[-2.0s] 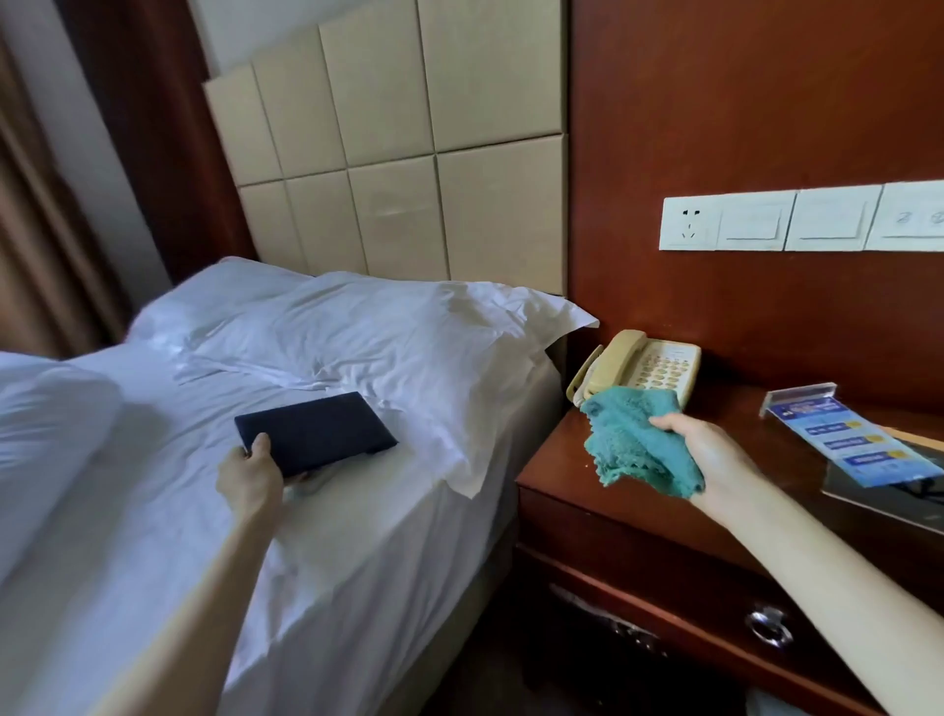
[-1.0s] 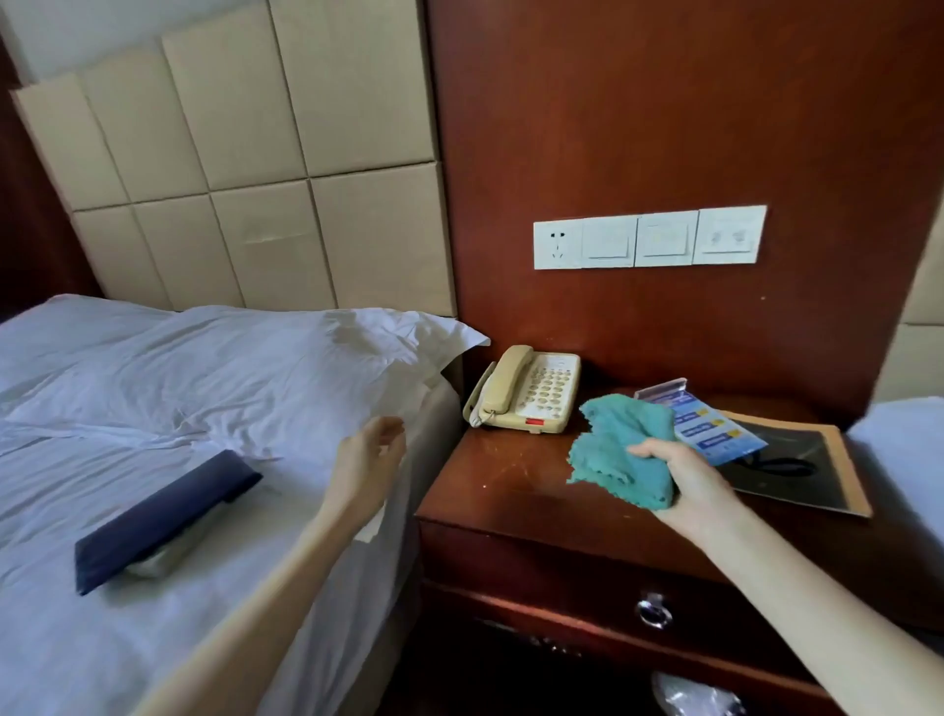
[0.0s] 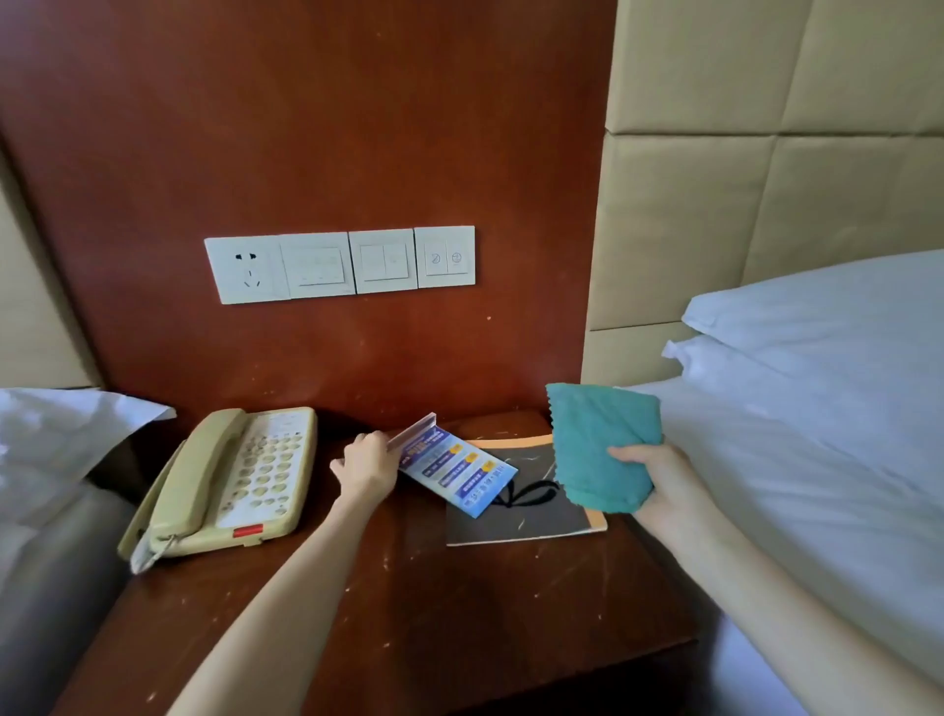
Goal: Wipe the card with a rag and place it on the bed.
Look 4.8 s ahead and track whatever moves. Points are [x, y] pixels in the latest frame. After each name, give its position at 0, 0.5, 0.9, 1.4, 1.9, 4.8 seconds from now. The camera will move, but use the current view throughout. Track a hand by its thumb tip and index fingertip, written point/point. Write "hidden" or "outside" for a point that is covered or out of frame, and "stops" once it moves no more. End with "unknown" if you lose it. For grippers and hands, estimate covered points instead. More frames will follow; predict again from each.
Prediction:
blue and white card in acrylic stand: [454, 468] [467, 458] [487, 501] [437, 576] [372, 549] hidden
teal rag: [603, 444] [580, 433] [482, 433] [444, 493] [439, 490] [344, 537]
left hand: [395, 444]/[391, 451] [404, 417]/[404, 419] [418, 444]/[422, 438] [349, 530]/[350, 517] [264, 528]/[261, 512] unknown
right hand: [606, 455]/[605, 421] [579, 439]/[578, 413] [478, 457]/[465, 423] [446, 529]/[413, 472] [447, 531]/[420, 474] [340, 583]/[304, 512]

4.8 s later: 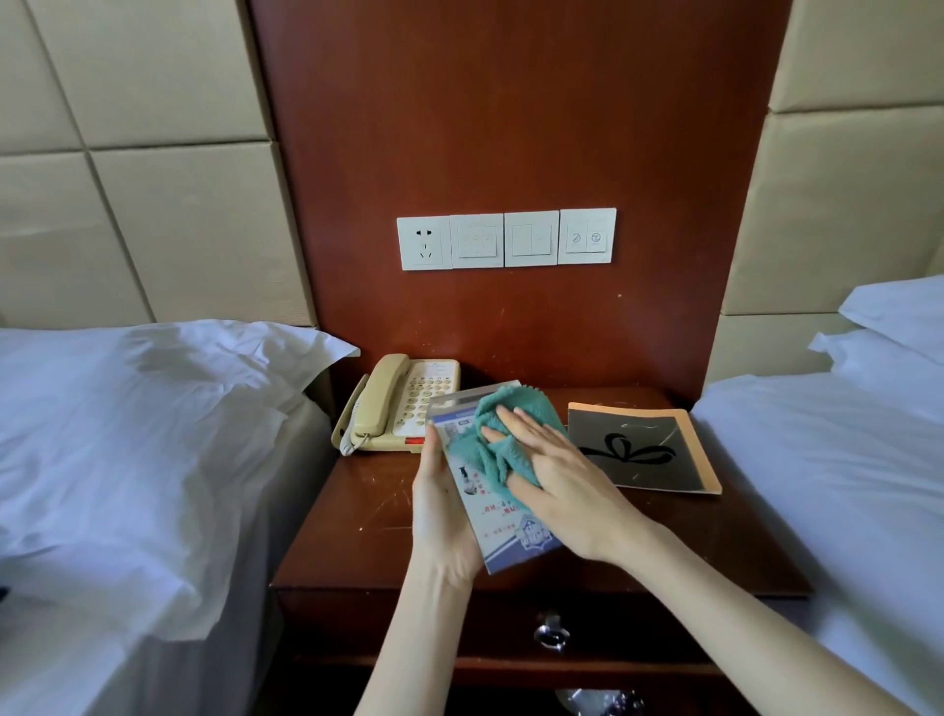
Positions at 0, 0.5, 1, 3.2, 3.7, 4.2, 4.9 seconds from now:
blue and white card in acrylic stand: hidden hidden [533, 496] hidden hidden [258, 509] outside
teal rag: [504, 437] [511, 500] [611, 423] [508, 424] [503, 425] [513, 433] [378, 483]
right hand: [500, 467]/[477, 416] [536, 550]/[486, 501] [615, 416]/[598, 410] [529, 440]/[503, 384] [527, 434]/[497, 388] [498, 398]/[496, 395] [369, 433]/[375, 445]

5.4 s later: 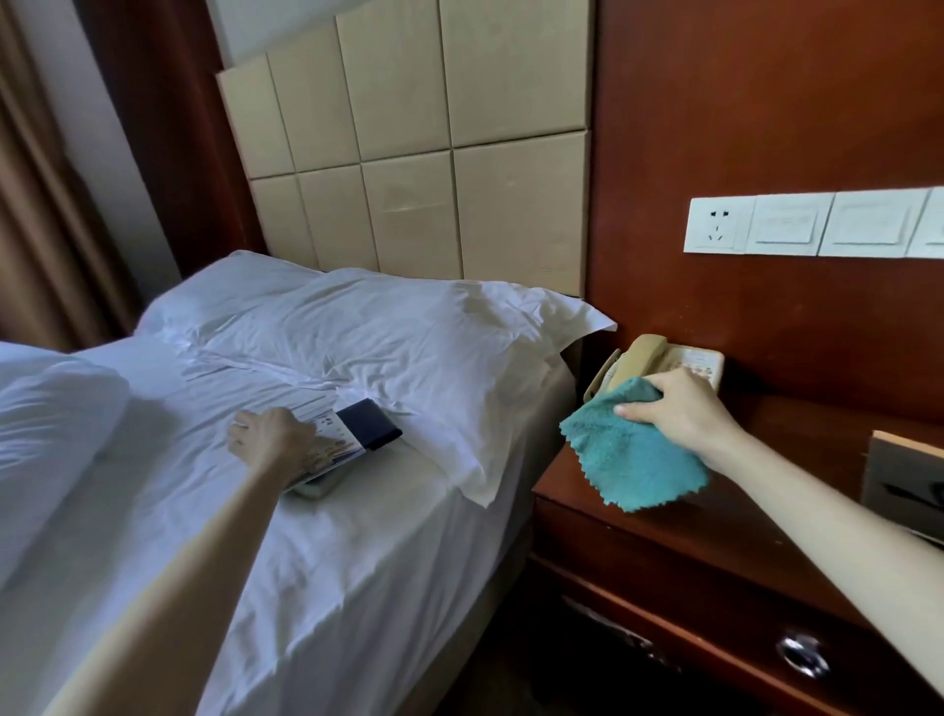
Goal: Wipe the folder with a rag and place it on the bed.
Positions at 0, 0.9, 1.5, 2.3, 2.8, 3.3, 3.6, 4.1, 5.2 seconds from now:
gray folder with orange border: [909, 484] [909, 484] outside outside outside outside outside outside [938, 408]
teal rag: [630, 449] [919, 493] outside outside outside [941, 437] outside outside [916, 480]
left hand: [302, 428]/[277, 434] [720, 443]/[717, 427] [909, 504]/[863, 471] [936, 488]/[941, 476] [922, 523]/[924, 513] [880, 517]/[874, 508] [871, 501]/[863, 496] [851, 477]/[848, 469] [836, 483]/[824, 475]
right hand: [613, 410]/[619, 409] outside outside outside outside outside/[914, 416] outside outside outside/[916, 471]

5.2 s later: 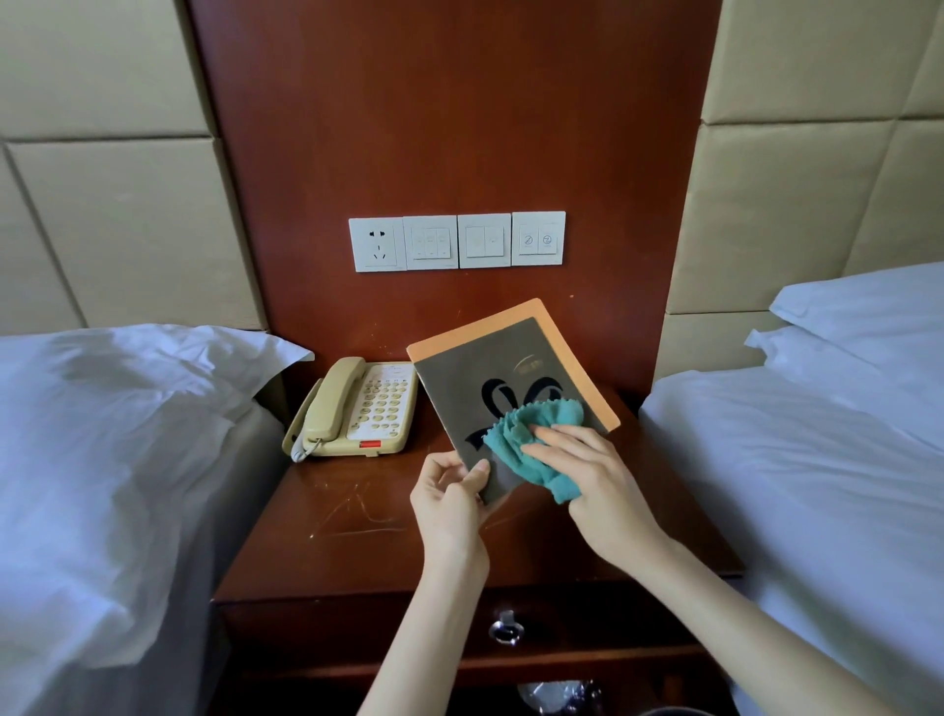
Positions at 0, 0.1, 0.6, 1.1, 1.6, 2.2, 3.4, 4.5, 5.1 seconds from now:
gray folder with orange border: [509, 396] [510, 395] [520, 386] [571, 392] [546, 413] [496, 432] [512, 452] [463, 426] [484, 456]
teal rag: [533, 443] [541, 436] [582, 407] [666, 387] [657, 400] [655, 383] [464, 432] [497, 479] [515, 427]
left hand: [485, 468]/[474, 465] [484, 467]/[474, 466] [485, 454]/[483, 457] [475, 460]/[495, 437] [500, 428]/[505, 404] [410, 424]/[458, 397] [414, 422]/[480, 405] [387, 420]/[441, 397] [412, 420]/[480, 399]
right hand: [588, 489]/[530, 436] [593, 479]/[536, 431] [604, 412]/[585, 379] [651, 339]/[616, 351] [597, 402]/[588, 390] [640, 368]/[646, 350] [466, 476]/[435, 442] [516, 525]/[475, 501] [518, 452]/[494, 427]

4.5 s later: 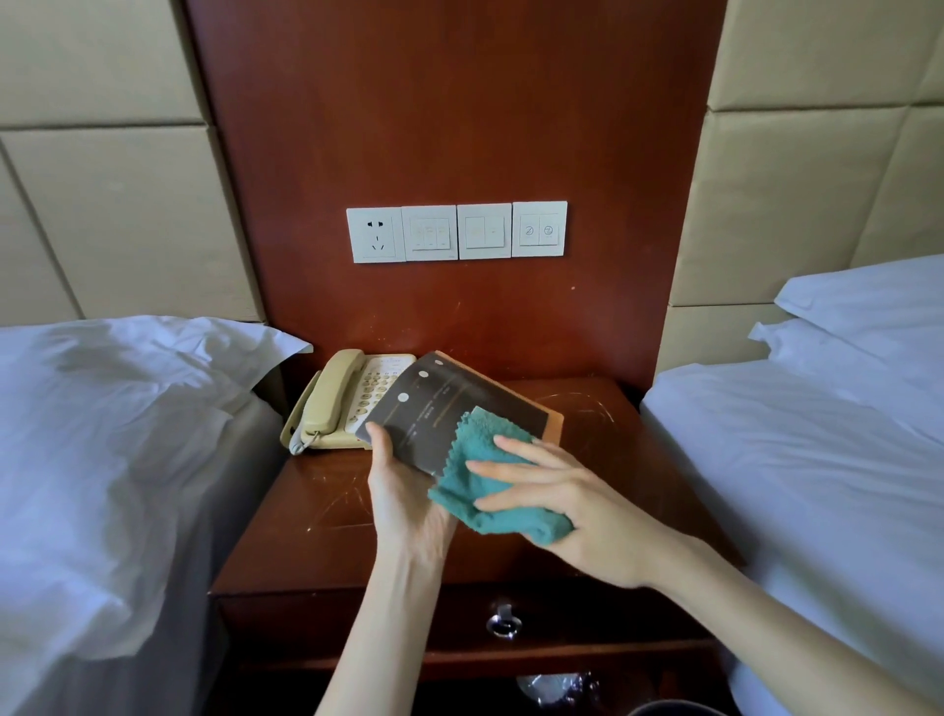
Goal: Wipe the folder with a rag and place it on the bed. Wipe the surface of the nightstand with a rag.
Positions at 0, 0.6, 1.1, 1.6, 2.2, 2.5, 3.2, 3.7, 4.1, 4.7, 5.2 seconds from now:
gray folder with orange border: [460, 422] [481, 452] [474, 421] [438, 419] [266, 418] [31, 484] outside outside outside outside hidden
teal rag: [494, 475] [513, 423] [482, 459] [554, 445] [501, 439] [393, 465] [307, 518] [280, 530] [387, 519] [535, 534] [627, 542]
left hand: [383, 416]/[439, 392] [409, 415]/[478, 394] [395, 415]/[462, 394] [353, 403]/[404, 372] [163, 393]/[220, 372] outside outside outside [351, 568]/[345, 505] [533, 592]/[515, 539] [553, 473]/[562, 482]
right hand: [514, 523]/[472, 498] [515, 448]/[491, 423] [512, 505]/[466, 483] [574, 464]/[540, 452] [509, 404]/[505, 403] [403, 426]/[399, 423] [312, 472]/[305, 460] [286, 483]/[277, 467] [388, 465]/[380, 457] [525, 472]/[513, 484] [628, 485]/[604, 477]

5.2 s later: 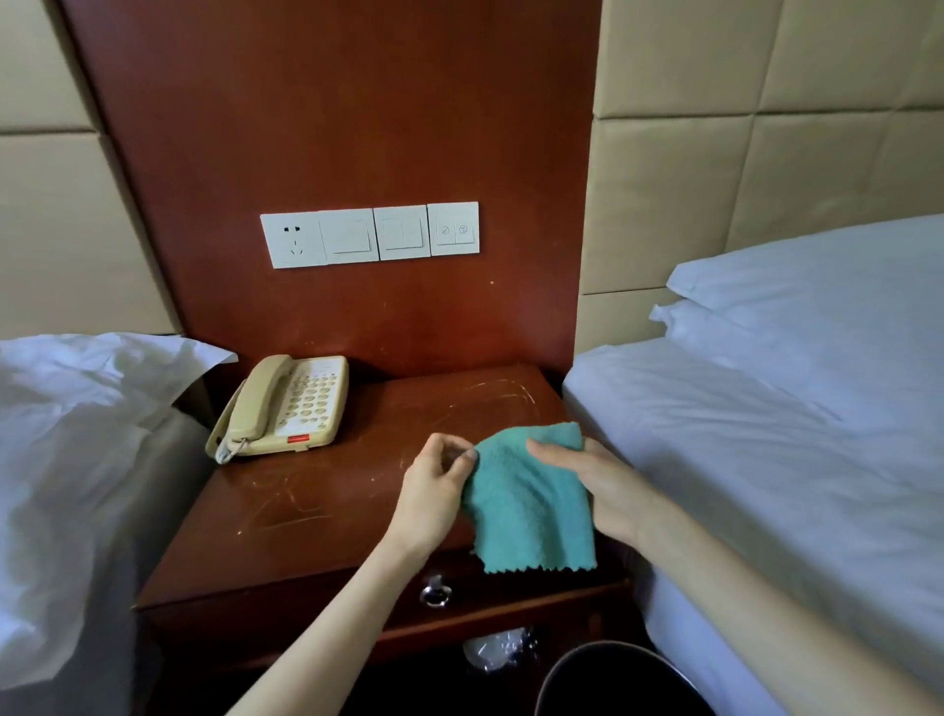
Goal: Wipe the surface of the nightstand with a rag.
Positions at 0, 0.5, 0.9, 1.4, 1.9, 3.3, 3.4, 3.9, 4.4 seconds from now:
teal rag: [531, 499] [546, 511] [584, 480] [568, 481] [558, 461] [532, 475] [532, 481] [516, 496] [447, 506]
left hand: [468, 449]/[477, 455] [504, 476]/[495, 487] [514, 474]/[521, 451] [513, 502]/[532, 497] [537, 571]/[550, 574] [446, 504]/[449, 491] [447, 504]/[446, 491] [436, 505]/[435, 492] [343, 517]/[349, 508]
right hand: [525, 448]/[507, 445] [549, 472]/[544, 466] [618, 456]/[606, 414] [567, 489]/[547, 455] [550, 462]/[540, 433] [530, 479]/[509, 450] [528, 480]/[509, 454] [514, 504]/[493, 469] [434, 511]/[420, 479]

